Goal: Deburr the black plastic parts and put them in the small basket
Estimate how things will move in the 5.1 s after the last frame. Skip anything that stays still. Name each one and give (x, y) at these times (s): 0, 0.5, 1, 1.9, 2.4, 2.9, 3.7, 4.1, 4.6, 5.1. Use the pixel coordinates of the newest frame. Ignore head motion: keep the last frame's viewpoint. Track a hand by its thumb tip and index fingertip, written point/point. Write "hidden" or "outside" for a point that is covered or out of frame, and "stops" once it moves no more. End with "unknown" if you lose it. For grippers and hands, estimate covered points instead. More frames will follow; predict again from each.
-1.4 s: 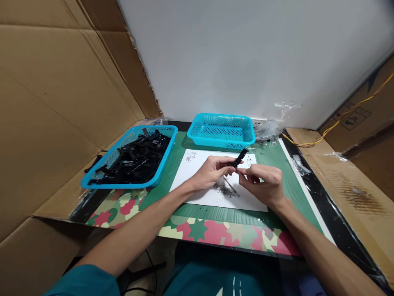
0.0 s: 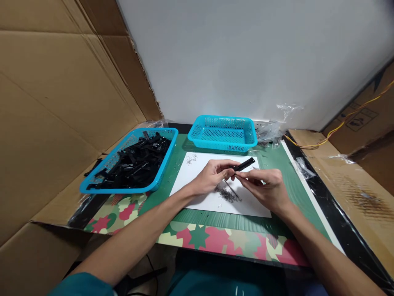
black plastic part: (244, 165) (242, 160) (245, 167) (232, 163) (231, 168) (233, 171) (234, 174) (235, 174) (234, 173) (237, 167)
thin metal deburring tool: (233, 191) (233, 191) (233, 191) (228, 187) (239, 180) (240, 177) (242, 176) (242, 161) (241, 162) (251, 159)
left hand: (239, 172)/(243, 166) (237, 167)/(244, 161) (237, 165)/(246, 172) (229, 167)/(229, 163) (227, 170)/(230, 171) (229, 174)/(230, 176) (233, 175)/(232, 175) (233, 176)/(233, 176) (234, 175)/(233, 176) (232, 172)/(233, 169)
right hand: (239, 177)/(239, 182) (242, 174)/(240, 170) (245, 172)/(239, 171) (231, 187)/(239, 191) (244, 186)/(245, 187) (241, 181)/(242, 186) (238, 184)/(237, 187) (237, 167)/(239, 172) (236, 168)/(238, 173) (253, 164)/(249, 170)

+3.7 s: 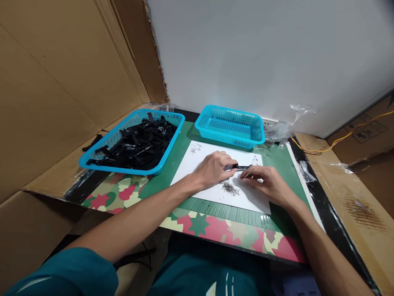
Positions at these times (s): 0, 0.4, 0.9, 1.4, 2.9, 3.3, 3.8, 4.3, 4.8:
black plastic part: (239, 168) (239, 168) (239, 167) (242, 161) (245, 164) (244, 160) (247, 159) (241, 158) (242, 158)
thin metal deburring tool: (247, 170) (249, 156) (248, 157) (260, 155) (254, 166) (261, 161) (262, 158) (254, 160) (248, 170)
left hand: (237, 169)/(236, 169) (237, 169)/(236, 170) (238, 169)/(236, 170) (237, 165)/(238, 163) (239, 167)/(246, 164) (239, 164)/(244, 160) (248, 165)/(243, 163) (244, 159)/(241, 167) (242, 164)/(242, 168)
right hand: (243, 178)/(241, 181) (243, 161)/(244, 167) (242, 162)/(243, 167) (260, 160)/(255, 166) (246, 167)/(246, 168) (252, 161)/(251, 164) (252, 156)/(251, 159) (246, 158)/(245, 160) (246, 166)/(242, 167)

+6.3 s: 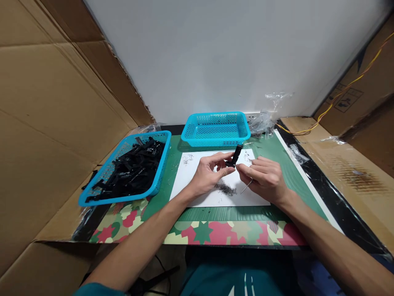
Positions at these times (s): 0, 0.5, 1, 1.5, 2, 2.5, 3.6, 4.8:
black plastic part: (236, 155) (237, 158) (240, 161) (240, 167) (233, 168) (233, 168) (231, 172) (223, 157)
thin metal deburring tool: (247, 186) (247, 185) (251, 181) (250, 174) (245, 162) (245, 172) (238, 159) (240, 164)
left hand: (236, 170)/(236, 152) (236, 168)/(239, 156) (234, 163)/(242, 164) (233, 169)/(233, 165) (228, 171)/(230, 168) (228, 172)/(230, 169) (232, 173)/(235, 173) (221, 160)/(222, 156)
right hand: (241, 169)/(236, 172) (240, 169)/(234, 170) (242, 165)/(236, 169) (240, 167)/(236, 168) (244, 166)/(235, 169) (237, 178)/(239, 180) (233, 168)/(235, 172) (236, 169)/(236, 170)

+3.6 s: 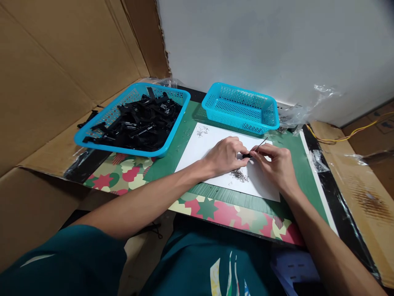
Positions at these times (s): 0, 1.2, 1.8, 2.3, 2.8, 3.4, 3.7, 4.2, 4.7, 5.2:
black plastic part: (246, 155) (245, 138) (262, 160) (255, 154) (262, 140) (265, 141) (265, 144) (262, 152) (255, 154) (254, 154)
thin metal deburring tool: (260, 145) (256, 151) (274, 151) (269, 153) (270, 162) (270, 168) (269, 164) (271, 158) (259, 156) (276, 149)
left hand: (248, 158)/(249, 158) (242, 140)/(244, 137) (268, 145)/(256, 158) (258, 148)/(251, 155) (255, 152)/(259, 141) (260, 154)/(255, 149) (260, 156)/(255, 152) (262, 152)/(256, 149) (249, 156)/(250, 152) (246, 156)/(249, 152)
right hand: (252, 152)/(251, 157) (251, 155)/(250, 156) (262, 151)/(262, 153) (259, 148)/(256, 154) (266, 152)/(259, 154) (264, 154)/(255, 156) (260, 154)/(255, 157) (268, 152)/(263, 155) (264, 154)/(252, 153) (270, 149)/(264, 150)

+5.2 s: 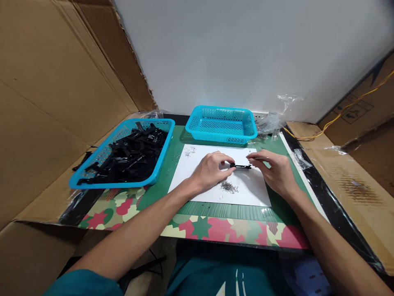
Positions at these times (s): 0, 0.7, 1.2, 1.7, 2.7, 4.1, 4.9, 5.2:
black plastic part: (241, 166) (238, 165) (234, 167) (233, 164) (224, 141) (229, 148) stops
thin metal deburring tool: (257, 159) (250, 171) (242, 152) (240, 153) hidden (240, 181) stops
left hand: (234, 169)/(236, 165) (233, 168)/(235, 165) (235, 169)/(234, 168) (235, 167)/(235, 167) (222, 146)/(221, 145) (231, 155)/(234, 158) (232, 153)/(232, 158) (232, 159)/(231, 162)
right hand: (251, 159)/(247, 162) (245, 173)/(240, 175) (237, 160)/(241, 166) (236, 160)/(237, 166) (229, 176)/(225, 178) (240, 158)/(240, 162) (238, 156)/(231, 158) (237, 157)/(232, 156)

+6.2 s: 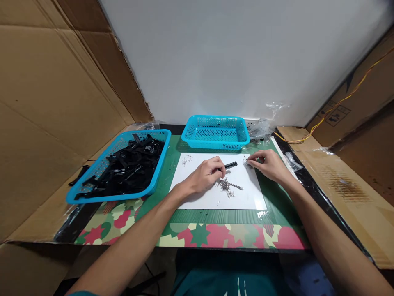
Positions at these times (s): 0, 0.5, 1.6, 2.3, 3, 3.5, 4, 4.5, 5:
black plastic part: (228, 166) (229, 159) (230, 155) (234, 174) (234, 172) (227, 169) (230, 169) stops
thin metal deburring tool: (236, 186) (236, 186) (236, 186) (236, 186) (236, 186) (235, 184) (256, 175) (239, 159) (239, 158)
left hand: (221, 173)/(224, 179) (229, 171)/(228, 173) (229, 163)/(234, 164) (235, 179)/(240, 175) (233, 176)/(237, 173) (230, 174)/(233, 168) (232, 172)/(234, 169) stops
right hand: (249, 160)/(247, 163) (247, 165)/(248, 169) (237, 160)/(239, 163) (244, 172)/(244, 176) (242, 170)/(242, 175) (244, 186)/(245, 189) (260, 178)/(261, 181) (237, 162)/(240, 167) (240, 164)/(240, 169)

